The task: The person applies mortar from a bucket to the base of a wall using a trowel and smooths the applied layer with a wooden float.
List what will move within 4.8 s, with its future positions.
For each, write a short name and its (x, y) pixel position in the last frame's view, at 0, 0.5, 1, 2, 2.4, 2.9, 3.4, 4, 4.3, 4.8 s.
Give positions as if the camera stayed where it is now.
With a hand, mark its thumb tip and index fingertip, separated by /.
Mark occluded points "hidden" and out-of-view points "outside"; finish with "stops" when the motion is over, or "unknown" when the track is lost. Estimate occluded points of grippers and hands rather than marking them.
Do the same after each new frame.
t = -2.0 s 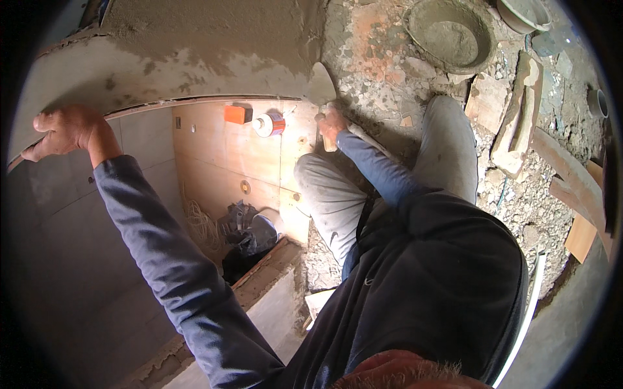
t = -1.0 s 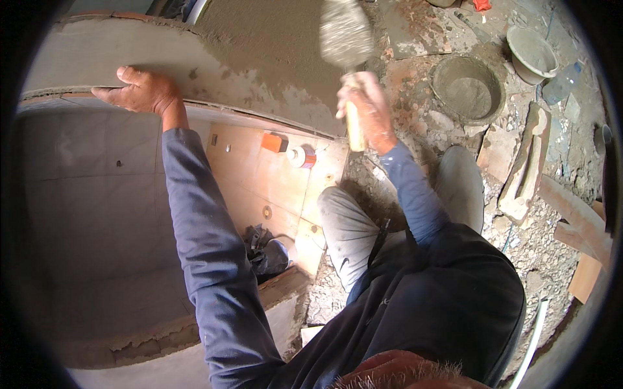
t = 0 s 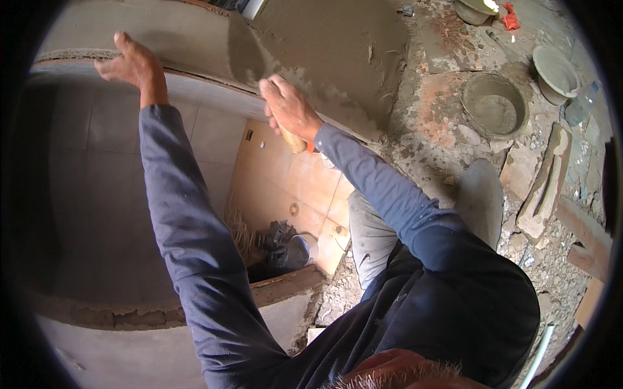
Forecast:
pointed trowel with wooden handle: (259, 78) (277, 89) (273, 87) (391, 146) (508, 99) (505, 116) (454, 114) (427, 64) (392, 66) (365, 55)
right hand: (267, 86)/(270, 100) (284, 103)/(291, 110) (281, 93)/(279, 110) (393, 150)/(391, 162) (520, 110)/(522, 104) (509, 125)/(511, 121) (460, 121)/(456, 123) (405, 73)/(417, 69) (379, 90)/(385, 88) (358, 70)/(356, 70)

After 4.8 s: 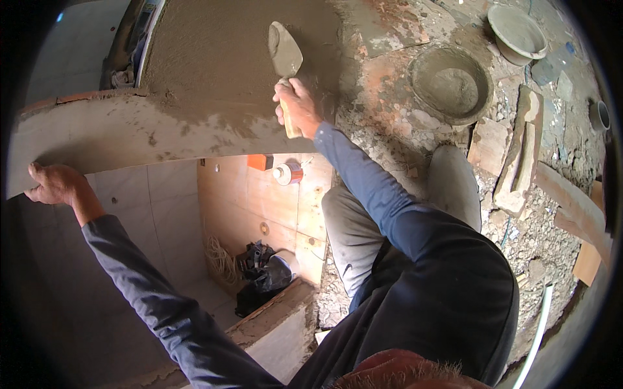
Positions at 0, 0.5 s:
pointed trowel with wooden handle: (287, 66) (372, 78)
right hand: (281, 88)/(281, 86) (344, 95)/(359, 88)

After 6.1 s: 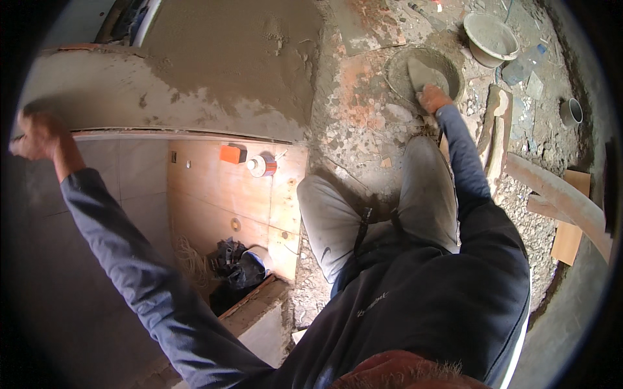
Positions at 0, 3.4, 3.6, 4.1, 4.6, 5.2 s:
long wooden float: (496, 134) (200, 63) (264, 53) (201, 60) (279, 96) (290, 79)
right hand: (414, 93)/(424, 93) (228, 76)/(236, 58) (264, 31)/(271, 30) (227, 70)/(238, 55) (286, 79)/(292, 81) (298, 58)/(302, 62)

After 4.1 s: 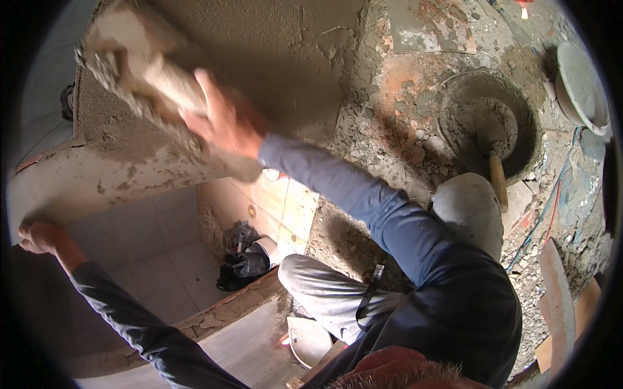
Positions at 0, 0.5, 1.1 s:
long wooden float: (170, 88) (294, 104) (313, 78)
right hand: (191, 114)/(210, 80) (293, 94)/(308, 90) (318, 58)/(327, 61)

